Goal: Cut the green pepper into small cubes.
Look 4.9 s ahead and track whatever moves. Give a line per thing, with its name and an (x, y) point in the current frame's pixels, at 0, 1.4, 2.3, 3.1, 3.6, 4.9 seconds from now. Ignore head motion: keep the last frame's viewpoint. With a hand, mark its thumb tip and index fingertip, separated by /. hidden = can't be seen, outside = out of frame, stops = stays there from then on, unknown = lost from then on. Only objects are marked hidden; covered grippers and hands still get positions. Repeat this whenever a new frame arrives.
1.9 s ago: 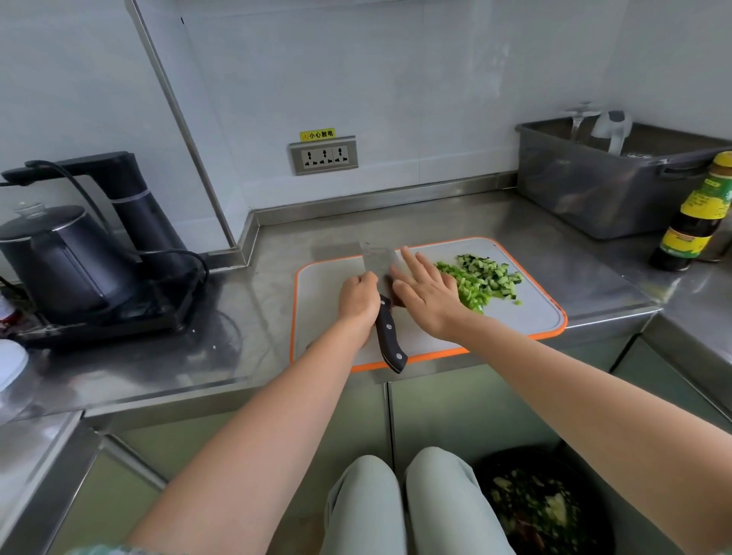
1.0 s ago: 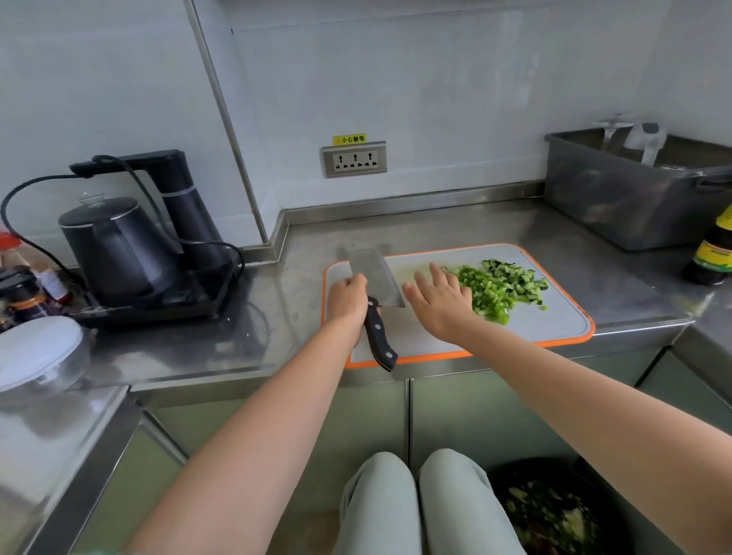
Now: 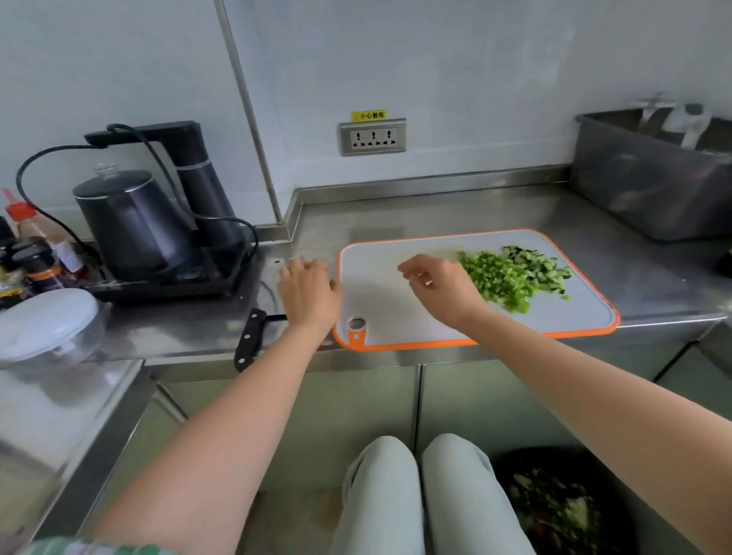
pile of diced green pepper: (496, 279) (441, 286) (445, 285) (440, 290) (426, 283) (422, 270)
left hand: (329, 278)/(323, 270) (407, 250)/(412, 261) (404, 237)/(412, 248) (414, 242)/(419, 252) (407, 248)/(415, 268) (476, 319)/(472, 316)
right hand: (418, 276)/(401, 268) (452, 259)/(462, 252) (445, 228)/(438, 238) (437, 257)/(434, 259) (436, 261)/(437, 260) (489, 269)/(475, 265)

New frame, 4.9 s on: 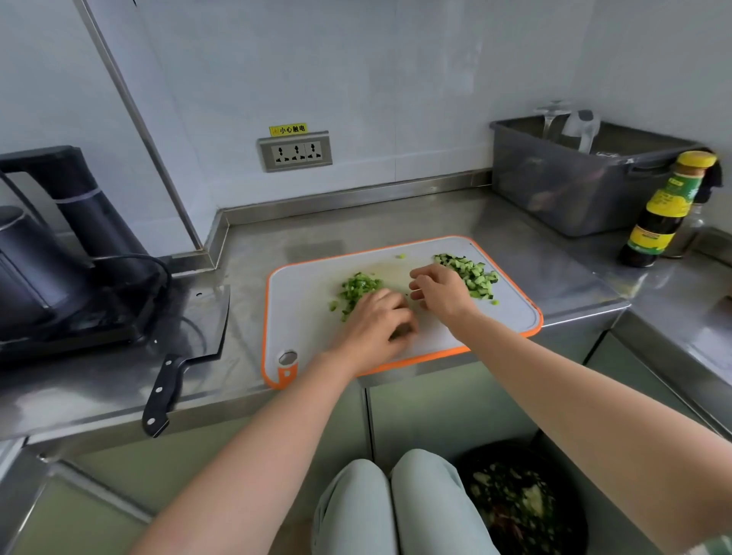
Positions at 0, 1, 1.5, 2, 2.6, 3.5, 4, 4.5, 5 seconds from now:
left hand: (414, 335)/(410, 332) (412, 286)/(414, 283) (428, 291)/(424, 287) (407, 276)/(408, 273) (423, 270)/(433, 267) (415, 277)/(422, 273) (427, 283)/(429, 282) (447, 280)/(449, 276) (412, 280)/(417, 279)
right hand: (423, 282)/(410, 278) (466, 264)/(447, 255) (474, 265)/(461, 255) (440, 285)/(434, 266) (436, 259)/(440, 263) (443, 277)/(438, 271) (461, 270)/(453, 271) (465, 273)/(456, 272) (460, 270)/(454, 270)

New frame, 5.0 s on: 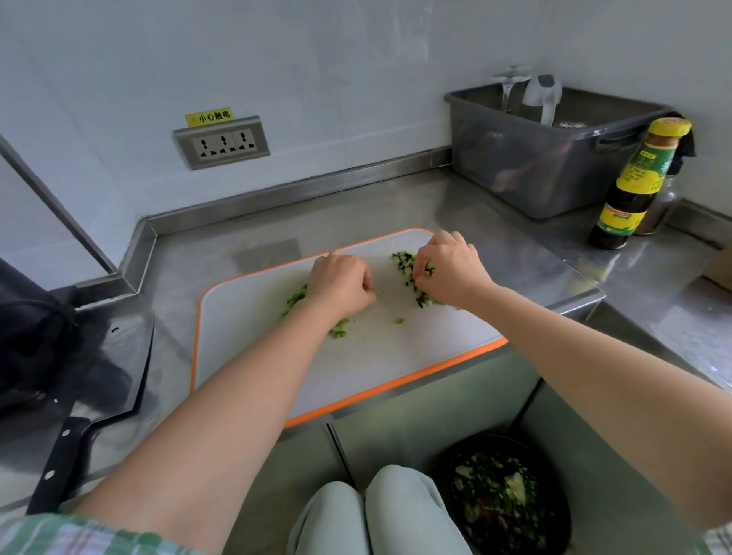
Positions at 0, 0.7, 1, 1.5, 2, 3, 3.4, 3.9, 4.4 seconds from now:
pile of diced green pepper: (301, 306) (301, 306) (301, 306) (301, 306) (301, 306) (301, 306) (301, 306) (270, 331) (253, 343)
left hand: (367, 288)/(374, 286) (357, 286)/(371, 284) (361, 293)/(367, 290) (352, 291)/(357, 288) (376, 310)/(376, 309) (341, 258)/(355, 246) (304, 263)/(326, 264) (274, 278)/(295, 285) (260, 277)/(285, 281)
right hand: (421, 272)/(415, 272) (384, 282)/(381, 275) (378, 288)/(377, 285) (404, 276)/(399, 277) (412, 289)/(406, 285) (388, 259)/(369, 243) (352, 279)/(343, 257) (325, 282)/(326, 269) (307, 274)/(309, 265)

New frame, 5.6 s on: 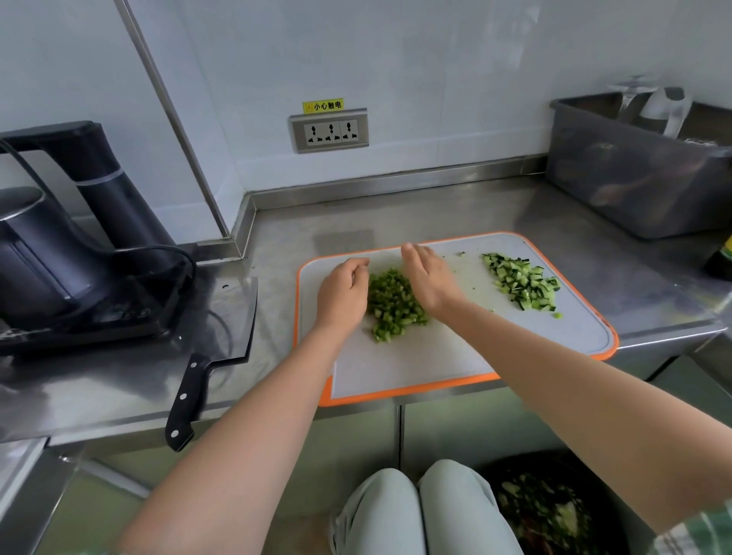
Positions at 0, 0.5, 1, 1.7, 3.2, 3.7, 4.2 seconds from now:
pile of diced green pepper: (393, 303) (398, 309) (387, 317) (392, 310) (410, 307) stops
left hand: (358, 265)/(365, 259) (361, 275)/(369, 266) (362, 280)/(371, 285) (361, 276)/(369, 271) (486, 243)/(488, 256) (480, 260)/(482, 258) (494, 252)/(492, 247)
right hand: (407, 246)/(404, 251) (437, 256)/(431, 258) (396, 276)/(405, 265) (404, 268)/(408, 262) (554, 253)/(536, 258) (546, 242)/(534, 243) (548, 223)/(527, 238)

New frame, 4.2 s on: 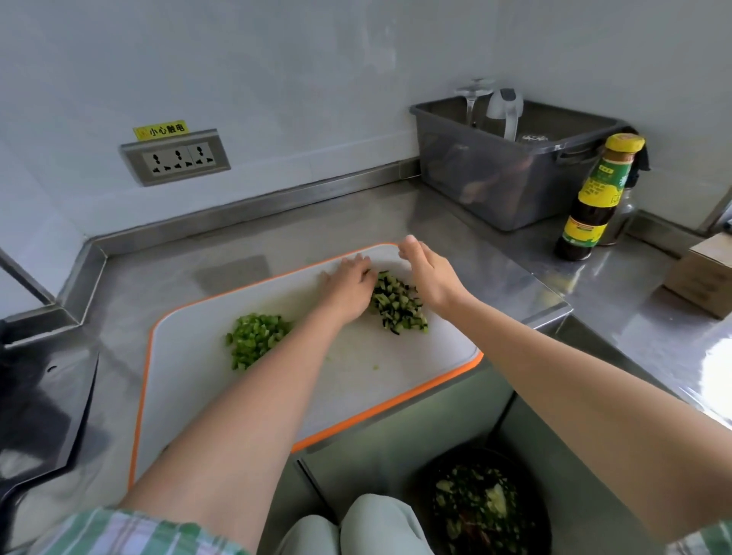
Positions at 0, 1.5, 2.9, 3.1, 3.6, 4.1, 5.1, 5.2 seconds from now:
cleaver with black handle: (40, 449) (40, 449) (40, 449) (40, 449) (40, 449) (40, 449) (52, 365) (87, 323)
left hand: (370, 268)/(371, 261) (314, 328)/(318, 318) (305, 310)/(308, 306) (291, 312)/(292, 310) (259, 314)/(265, 314) (229, 328)/(236, 329) (34, 419)/(54, 435) (89, 388)/(105, 397)
right hand: (407, 235)/(397, 249) (350, 370)/(335, 338) (333, 301)/(351, 291) (313, 315)/(318, 300) (322, 322)/(326, 312) (291, 323)/(297, 318) (191, 385)/(176, 385) (189, 364)/(188, 373)

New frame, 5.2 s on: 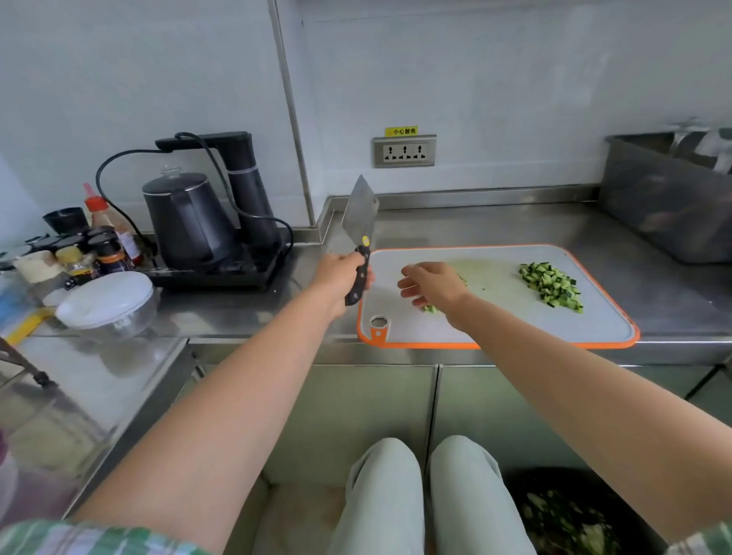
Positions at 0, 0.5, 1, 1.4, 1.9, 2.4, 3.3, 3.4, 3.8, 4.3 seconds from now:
cleaver with black handle: (361, 229) (456, 236) (467, 256) (467, 256) (469, 257) (473, 258) (387, 268) (360, 273) (332, 284) (332, 288)
left hand: (359, 262)/(367, 268) (449, 261)/(454, 268) (436, 257)/(433, 263) (438, 254)/(438, 258) (431, 254)/(437, 256) (440, 252)/(438, 257) (346, 265)/(346, 278) (324, 267)/(328, 280) (310, 278)/(318, 284) (319, 286)/(328, 294)
right hand: (408, 270)/(402, 277) (457, 248)/(462, 254) (485, 259)/(490, 274) (486, 263)/(492, 274) (489, 261)/(490, 271) (493, 260)/(494, 272) (395, 270)/(394, 280) (367, 276)/(365, 288) (330, 287)/(347, 280) (338, 297)/(345, 299)

